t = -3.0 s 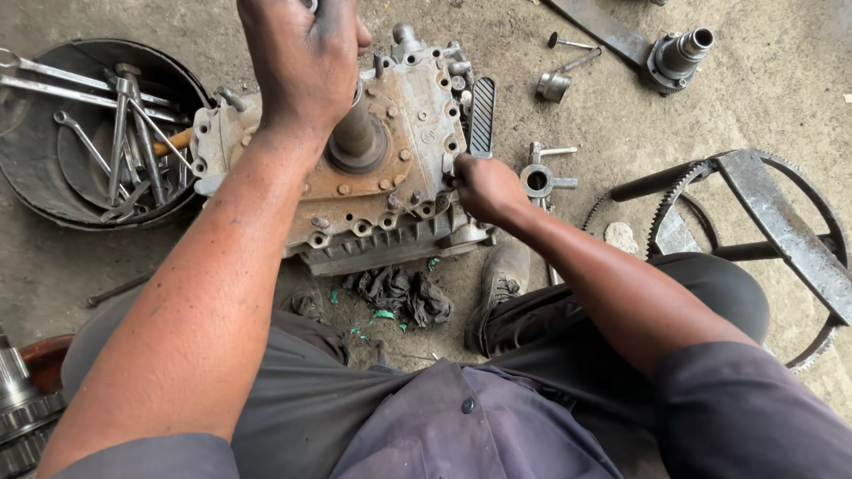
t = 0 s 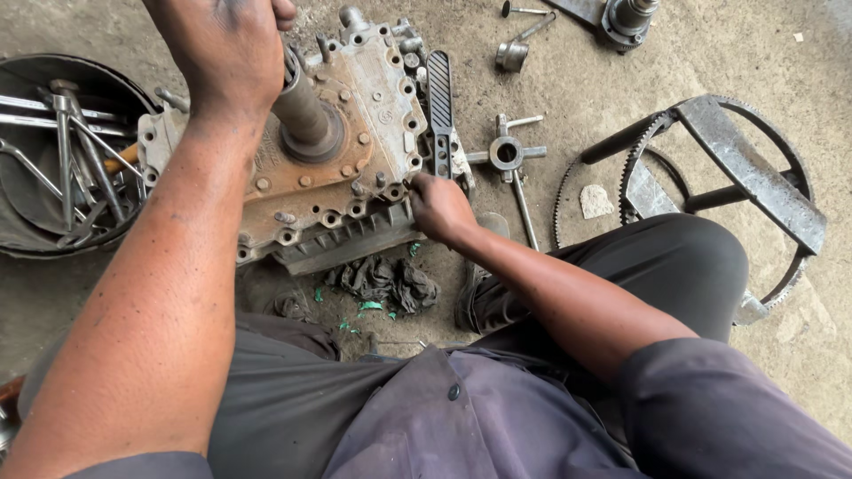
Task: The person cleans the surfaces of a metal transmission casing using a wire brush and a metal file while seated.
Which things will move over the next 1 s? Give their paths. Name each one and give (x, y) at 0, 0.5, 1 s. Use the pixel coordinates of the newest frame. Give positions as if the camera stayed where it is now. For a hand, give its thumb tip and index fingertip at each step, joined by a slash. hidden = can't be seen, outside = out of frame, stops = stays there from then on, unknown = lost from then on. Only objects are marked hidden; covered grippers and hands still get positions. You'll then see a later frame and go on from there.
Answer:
left hand: outside/(278, 2) outside/(270, 13) outside/(267, 23)

